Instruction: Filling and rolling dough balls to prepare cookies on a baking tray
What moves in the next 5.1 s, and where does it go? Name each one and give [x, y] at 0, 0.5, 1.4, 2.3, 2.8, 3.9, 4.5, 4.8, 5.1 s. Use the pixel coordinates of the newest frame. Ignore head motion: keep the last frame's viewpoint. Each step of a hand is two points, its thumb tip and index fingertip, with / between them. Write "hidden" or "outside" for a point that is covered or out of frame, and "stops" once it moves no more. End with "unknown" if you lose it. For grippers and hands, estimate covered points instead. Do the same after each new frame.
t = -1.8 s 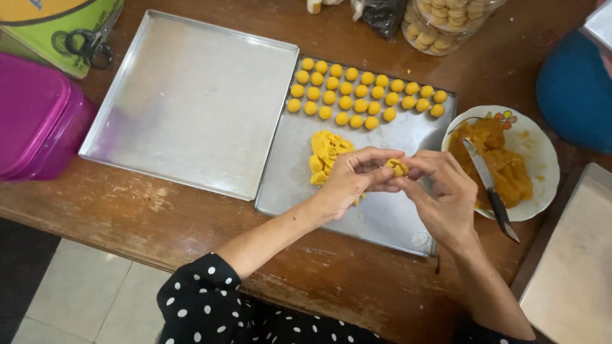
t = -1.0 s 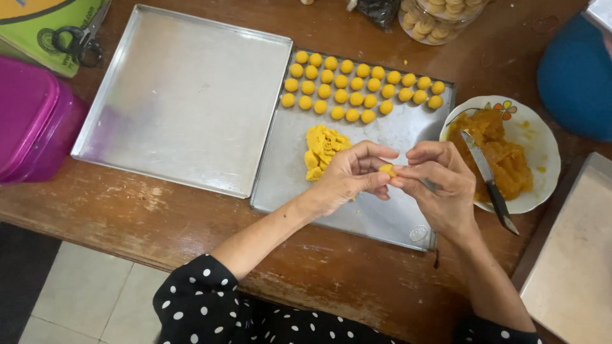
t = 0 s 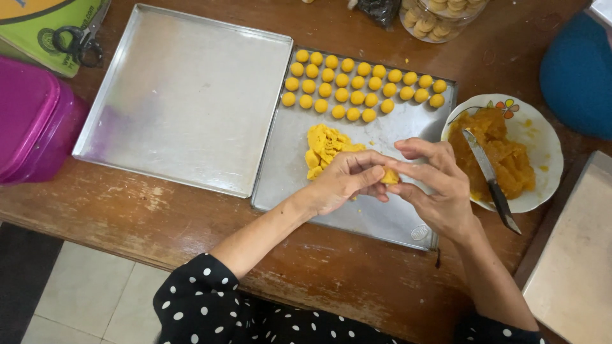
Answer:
yellow filled dough ball: [389, 176] [391, 179] [389, 177] [342, 175] [316, 173] [321, 184] [333, 183] [339, 182] [363, 176]
left hand: [386, 171]/[399, 161] [392, 182]/[404, 166] [386, 171]/[402, 159] [332, 126]/[380, 119] [306, 109]/[360, 98] [315, 116]/[371, 109] [324, 124]/[381, 124] [333, 131]/[386, 130] [360, 149]/[393, 148]
right hand: [386, 188]/[391, 161] [383, 199]/[395, 157] [382, 186]/[386, 166] [321, 244]/[310, 187] [334, 244]/[322, 182] [337, 241]/[325, 188] [337, 244]/[324, 188] [353, 198]/[342, 165] [361, 183]/[369, 159]

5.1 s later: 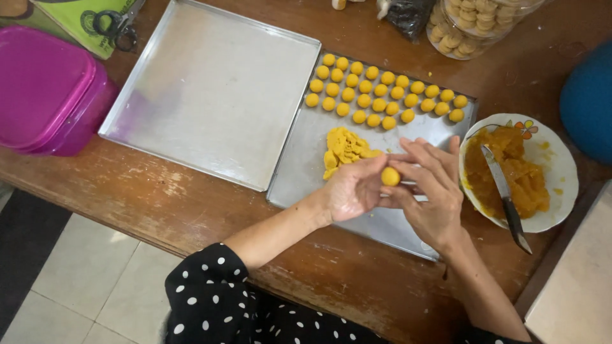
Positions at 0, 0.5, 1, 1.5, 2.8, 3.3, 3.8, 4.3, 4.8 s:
yellow filled dough ball: [390, 177] [402, 180] [380, 181] [360, 181] [410, 130] [402, 129] stops
left hand: [384, 153]/[415, 156] [399, 166]/[414, 179] [341, 124]/[390, 122] [346, 128]/[397, 129] [357, 166]/[386, 164] [348, 161]/[380, 158] [336, 150]/[367, 144] [339, 153]/[364, 147] [341, 154]/[365, 147]
right hand: [381, 186]/[392, 163] [384, 193]/[401, 162] [353, 234]/[349, 178] [358, 244]/[355, 188] [405, 139]/[414, 120] [402, 141]/[405, 121] [380, 181]/[387, 161] [385, 179]/[386, 168] [390, 184]/[390, 166]

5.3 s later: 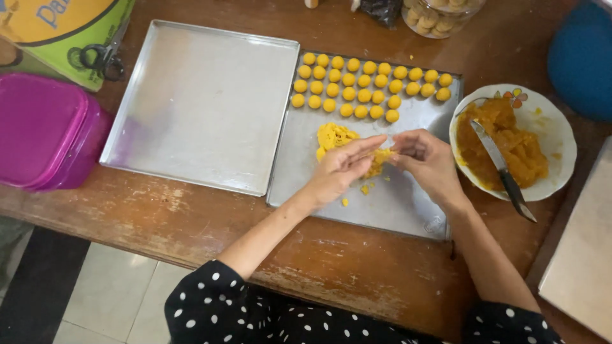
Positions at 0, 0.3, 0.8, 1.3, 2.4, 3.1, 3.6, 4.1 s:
small piece of yellow dough: [384, 154] [389, 152] [381, 153] [382, 149] hidden [396, 155] [393, 163] [400, 160]
left hand: [375, 161]/[386, 137] [387, 144]/[402, 128] [384, 151]/[396, 138] [386, 151]/[395, 133] [388, 153]/[399, 135] [388, 153]/[396, 132] [388, 161]/[399, 143] [390, 156]/[403, 149]
right hand: [390, 158]/[393, 145] [386, 162]/[390, 145] [388, 157]/[390, 145] [392, 161]/[395, 129] [398, 152]/[391, 150] [401, 154]/[397, 142] [398, 159]/[399, 158] [442, 169]/[441, 138]

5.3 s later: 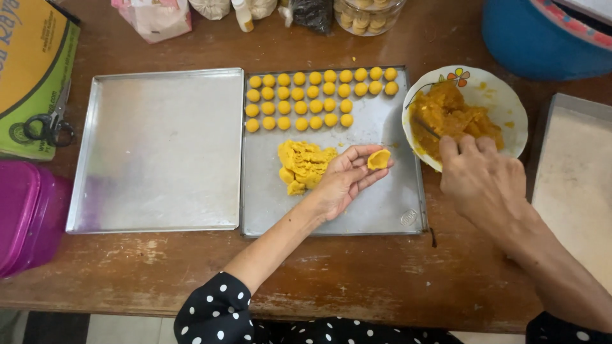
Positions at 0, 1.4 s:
black-handled knife: [445, 140] [451, 156]
right hand: [463, 160]/[458, 153] [465, 164]/[448, 147]

